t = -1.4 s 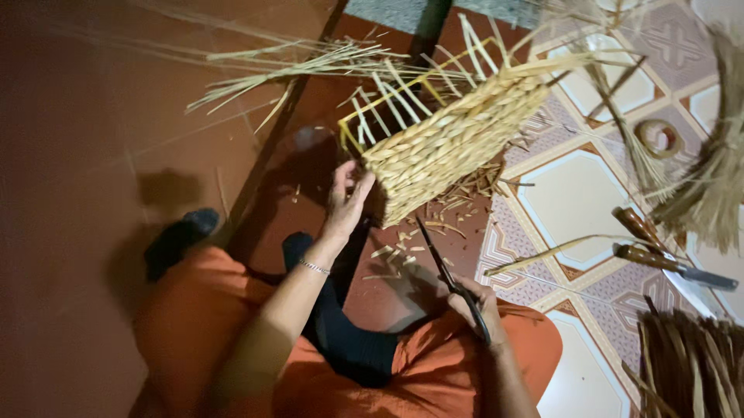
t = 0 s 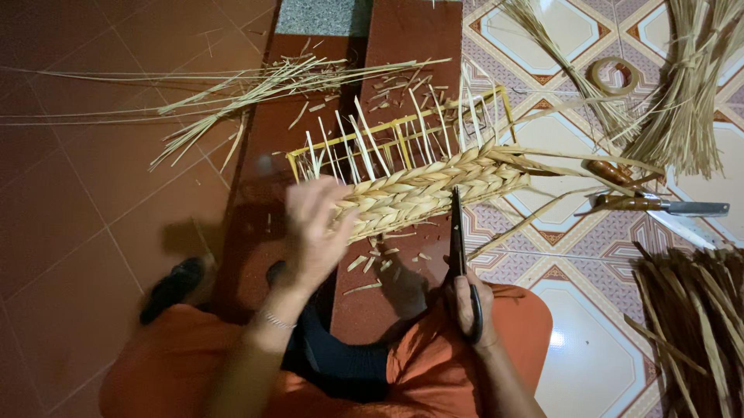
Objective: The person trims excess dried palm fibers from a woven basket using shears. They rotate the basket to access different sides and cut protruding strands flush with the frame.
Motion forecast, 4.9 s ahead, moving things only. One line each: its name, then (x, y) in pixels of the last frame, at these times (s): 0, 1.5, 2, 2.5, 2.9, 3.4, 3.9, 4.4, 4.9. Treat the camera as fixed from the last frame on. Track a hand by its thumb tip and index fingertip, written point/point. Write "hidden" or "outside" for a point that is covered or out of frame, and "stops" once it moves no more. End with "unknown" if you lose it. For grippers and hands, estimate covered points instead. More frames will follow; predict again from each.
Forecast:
woven basket with yellow wire frame: (409, 174) (405, 175) (403, 175) (400, 175) (397, 172) (392, 175) (387, 172) stops
large black shears: (460, 267) (488, 272) (484, 263) (473, 248) (464, 242) (534, 282) (519, 266) (510, 266) (525, 265)
left hand: (358, 211)/(347, 194) (410, 200)/(412, 172) (407, 198)/(411, 174) (408, 200)/(412, 180) (406, 191)/(409, 174) (415, 195)/(402, 171) (413, 215)/(395, 153) (450, 194)/(437, 131) (540, 168)/(565, 126)
right hand: (460, 274)/(449, 258) (495, 302)/(490, 263) (498, 301)/(480, 256) (515, 278)/(482, 239) (472, 274)/(458, 222) (517, 307)/(547, 272) (519, 270)/(517, 252) (520, 265)/(494, 272) (543, 277)/(514, 249)

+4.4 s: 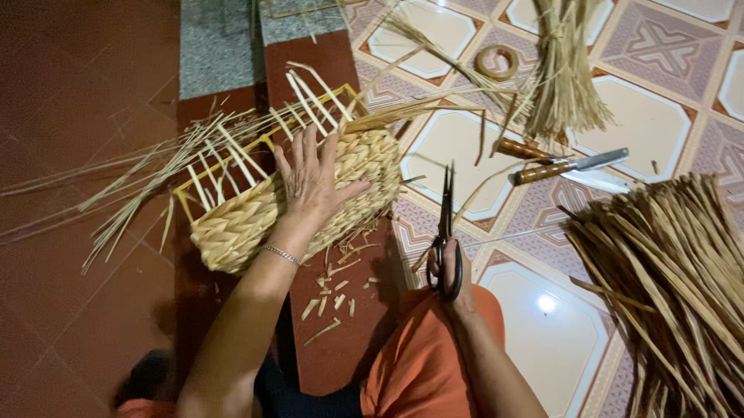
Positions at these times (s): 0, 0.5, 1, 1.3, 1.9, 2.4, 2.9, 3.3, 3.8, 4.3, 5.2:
woven basket with yellow wire frame: (295, 186) (298, 182) (298, 182) (300, 182) (299, 188) (279, 186) (218, 186) (202, 264) (226, 282) (210, 278) (194, 273)
large black shears: (445, 238) (461, 232) (462, 239) (443, 228) (442, 233) (443, 226) (418, 230) (349, 273) (296, 312) (319, 288) (280, 353)
left hand: (366, 188)/(333, 133) (440, 140)/(446, 95) (423, 132)/(425, 69) (422, 113)/(380, 61) (358, 91)/(338, 69) (308, 80)/(299, 68) (79, 170)/(85, 168) (86, 273)/(93, 258) (108, 297)/(116, 285) (146, 378)/(129, 372) (156, 364)/(148, 369)
right hand: (453, 234)/(435, 248) (477, 238)/(449, 220) (474, 234)/(449, 228) (449, 231)/(430, 227) (447, 232)/(428, 228) (445, 230)/(431, 225) (409, 238)/(411, 224) (348, 292)/(350, 259) (303, 336)/(297, 298) (325, 311)/(327, 276) (289, 335)/(276, 364)

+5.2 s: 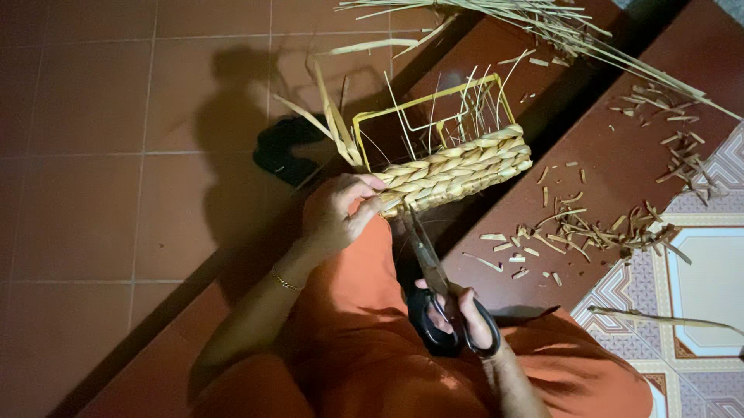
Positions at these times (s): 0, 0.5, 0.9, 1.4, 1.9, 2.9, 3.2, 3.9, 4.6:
woven basket with yellow wire frame: (444, 153) (446, 154) (446, 152) (444, 156) (439, 160) (433, 157) (426, 162) (408, 151) (541, 140)
large black shears: (439, 284) (422, 262) (441, 262) (464, 271) (458, 273) (457, 269) (487, 287) (491, 287) (531, 309)
left hand: (379, 201)/(373, 199) (382, 219)/(377, 216) (376, 234)/(365, 233) (425, 186)/(426, 179) (437, 172)/(436, 170) (457, 149)/(455, 157) (447, 156)/(441, 160) (475, 113)/(463, 124) (486, 110)/(463, 127)
right hand: (471, 289)/(420, 281) (455, 261)/(400, 265) (472, 270)/(421, 262) (490, 275)/(441, 269) (482, 278)/(437, 269) (478, 276)/(437, 267) (506, 288)/(465, 312) (504, 288)/(473, 300) (552, 317)/(520, 289)

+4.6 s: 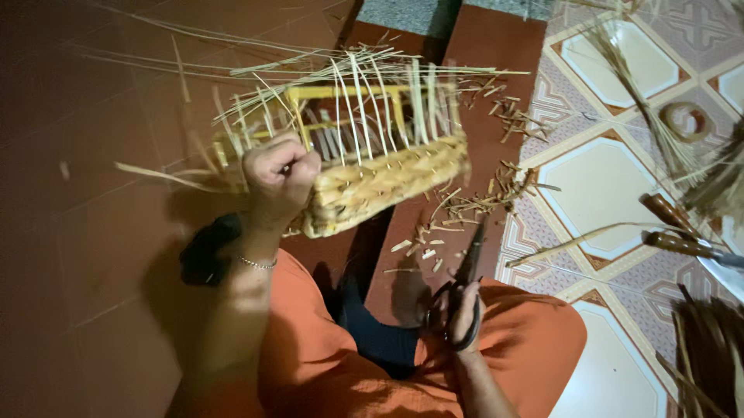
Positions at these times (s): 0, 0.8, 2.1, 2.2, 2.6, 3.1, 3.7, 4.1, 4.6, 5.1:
woven basket with yellow wire frame: (355, 157) (379, 181) (382, 176) (383, 178) (382, 179) (378, 181) (382, 180) (378, 180) (381, 178) (397, 186)
large black shears: (463, 284) (494, 287) (486, 303) (482, 300) (483, 294) (479, 292) (478, 289) (479, 294) (510, 290) (521, 288)
left hand: (303, 154)/(294, 173) (283, 187)/(287, 191) (328, 174)/(340, 171) (332, 171)/(340, 174) (355, 165)/(349, 169) (466, 207)/(458, 196) (470, 215)/(464, 214) (453, 206)/(449, 217) (450, 211)/(456, 208) (485, 231)/(482, 224)
right hand: (478, 283)/(450, 272) (527, 298)/(473, 272) (522, 314)/(462, 290) (518, 309)/(461, 287) (517, 297)/(458, 284) (515, 299)/(455, 283) (518, 296)/(454, 283) (512, 306)/(456, 291) (542, 302)/(489, 274) (549, 301)/(502, 273)

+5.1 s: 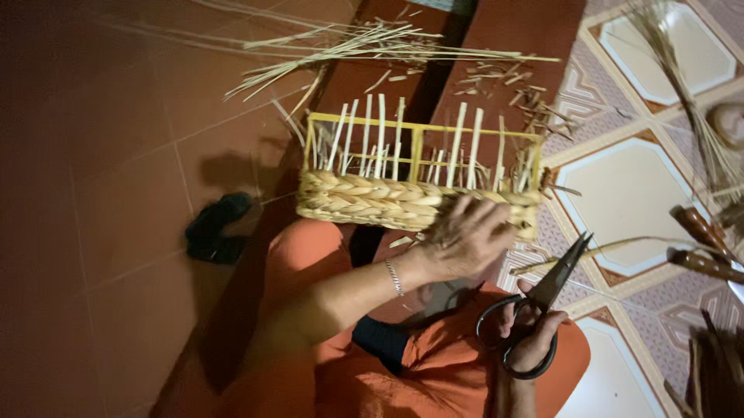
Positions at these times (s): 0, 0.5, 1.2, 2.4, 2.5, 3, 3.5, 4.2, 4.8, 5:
woven basket with yellow wire frame: (421, 183) (444, 189) (469, 194) (485, 212) (483, 213) (482, 215) (472, 210) (471, 208) (471, 216) (468, 206)
large black shears: (539, 300) (570, 258) (603, 254) (484, 287) (481, 283) (479, 282) (527, 285) (513, 292) (515, 296) (587, 297)
left hand: (510, 240)/(507, 231) (510, 265)/(525, 253) (357, 204)/(358, 185) (419, 218)/(418, 215) (420, 219)/(419, 215) (420, 208)/(418, 205) (435, 219)/(444, 221) (449, 222)/(446, 221) (446, 199)/(441, 202) (422, 247)/(434, 236)
right hand: (568, 317)/(520, 282) (556, 253)/(550, 256) (601, 245)/(582, 273) (486, 318)/(496, 270) (484, 318)/(491, 262) (484, 308)/(483, 261) (508, 302)/(539, 265) (503, 322)/(524, 274) (503, 319)/(524, 272) (574, 306)/(601, 280)

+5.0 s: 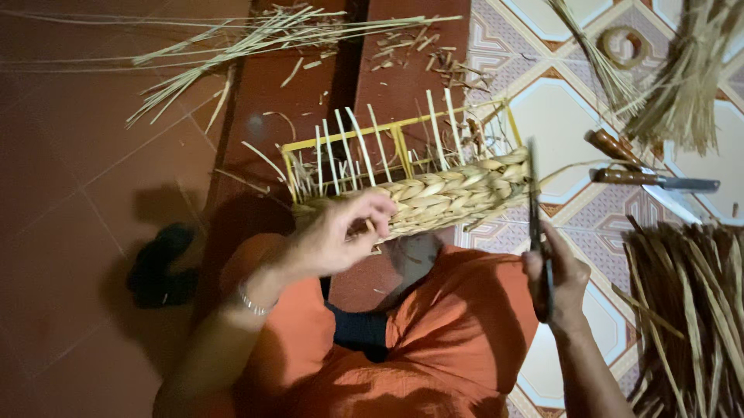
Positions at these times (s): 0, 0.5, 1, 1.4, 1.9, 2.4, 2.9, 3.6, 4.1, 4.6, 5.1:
woven basket with yellow wire frame: (409, 180) (401, 188) (396, 239) (408, 259) (412, 245) (365, 206) (350, 190) (366, 198) (368, 195) (366, 189) (370, 185)
large black shears: (537, 238) (548, 229) (559, 245) (555, 264) (549, 267) (533, 247) (519, 268) (477, 296) (459, 273) (458, 275) (446, 274)
left hand: (375, 232)/(384, 218) (386, 249)/(393, 191) (274, 275)/(258, 257) (273, 305)/(291, 303) (305, 276)/(319, 269) (305, 222)/(311, 187) (261, 216)/(244, 175) (261, 227)/(249, 165) (269, 225)/(253, 167) (266, 221)/(253, 162) (270, 221)/(256, 162)
right hand: (528, 249)/(546, 219) (559, 231)/(534, 221) (536, 250)/(541, 236) (538, 271)/(547, 258) (524, 277)/(543, 260) (514, 268)/(512, 249) (539, 267)/(507, 287) (476, 328)/(485, 288) (456, 299)/(455, 263) (456, 297)/(447, 257) (449, 289)/(439, 263)

